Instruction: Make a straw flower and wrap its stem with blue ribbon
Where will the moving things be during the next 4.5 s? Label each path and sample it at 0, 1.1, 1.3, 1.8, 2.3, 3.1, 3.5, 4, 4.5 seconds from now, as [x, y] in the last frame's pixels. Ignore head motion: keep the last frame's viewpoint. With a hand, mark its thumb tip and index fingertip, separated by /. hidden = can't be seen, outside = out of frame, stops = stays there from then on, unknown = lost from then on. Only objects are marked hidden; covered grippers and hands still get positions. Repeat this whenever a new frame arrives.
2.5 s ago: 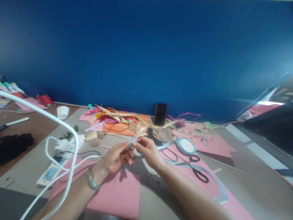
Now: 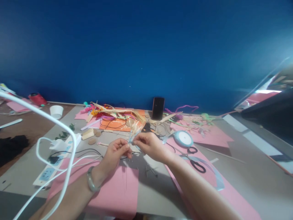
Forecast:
left hand: [130, 145]/[127, 146] [129, 147]/[126, 149] [128, 147]/[127, 149] [127, 147]/[126, 150] [126, 149]/[124, 151] [125, 147]/[123, 149] [126, 147]/[123, 148] [126, 149]/[124, 151] [128, 144]/[126, 145]
right hand: [136, 141]/[135, 146] [133, 146]/[133, 143] [130, 144]/[132, 145] [133, 144]/[131, 145] [134, 146]/[132, 143] [134, 144]/[133, 145] [131, 143]/[130, 147] [133, 145]/[134, 150] [136, 145]/[134, 148]

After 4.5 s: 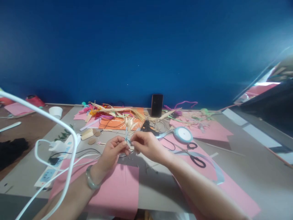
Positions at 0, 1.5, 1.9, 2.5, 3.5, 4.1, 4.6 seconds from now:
straw flower with thin stem: [128, 131] [140, 118] [144, 114] [143, 114] [136, 128] [136, 120] [140, 119]
light blue ribbon: [130, 145] [140, 149] [140, 149] [141, 149] [139, 146] [143, 146] [143, 146]
left hand: [127, 142]/[125, 144] [131, 139]/[131, 137] [118, 189]/[124, 174] [138, 131]/[141, 129] [134, 140]/[137, 137] [138, 132]/[135, 134] [143, 128]/[139, 128]
right hand: [135, 143]/[133, 146] [137, 128]/[139, 130] [140, 124]/[143, 128] [140, 126]/[143, 129] [137, 142]/[141, 143] [138, 134]/[141, 136] [143, 130]/[144, 133]

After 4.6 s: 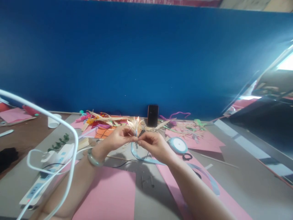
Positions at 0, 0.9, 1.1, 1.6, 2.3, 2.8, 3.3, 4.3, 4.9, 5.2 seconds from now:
straw flower with thin stem: [136, 130] [137, 127] [136, 129] [135, 128] [138, 124] [135, 130] [135, 126] [135, 123] stops
left hand: [138, 139]/[135, 139] [138, 140]/[138, 137] [136, 144]/[139, 143] [137, 139]/[133, 138] [141, 135]/[137, 134] [135, 142]/[137, 141] [137, 138]/[134, 137] [137, 138]/[140, 135] [139, 134]/[135, 135] [138, 133]/[135, 133]

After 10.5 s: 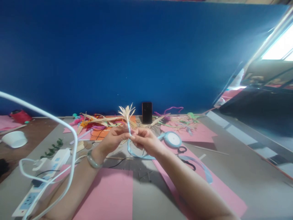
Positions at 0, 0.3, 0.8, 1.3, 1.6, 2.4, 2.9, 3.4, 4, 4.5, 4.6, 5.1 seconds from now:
left hand: [129, 135]/[132, 134] [130, 133]/[131, 135] [133, 131]/[131, 133] [131, 132]/[128, 133] [132, 129]/[131, 133] [131, 129]/[129, 132] [131, 129]/[131, 131] [130, 133]/[129, 134] [133, 132]/[127, 133] stops

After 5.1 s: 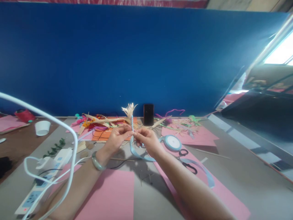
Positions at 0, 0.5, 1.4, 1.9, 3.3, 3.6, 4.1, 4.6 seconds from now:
straw flower with thin stem: [131, 117] [131, 117] [132, 117] [134, 117] [137, 120] [133, 118] [128, 118] [131, 120]
right hand: [133, 132]/[135, 136] [133, 133]/[136, 135] [133, 134]/[137, 136] [137, 132]/[140, 138] [134, 137]/[137, 132] [135, 134]/[136, 137] [135, 132]/[140, 140] [136, 131]/[139, 136]

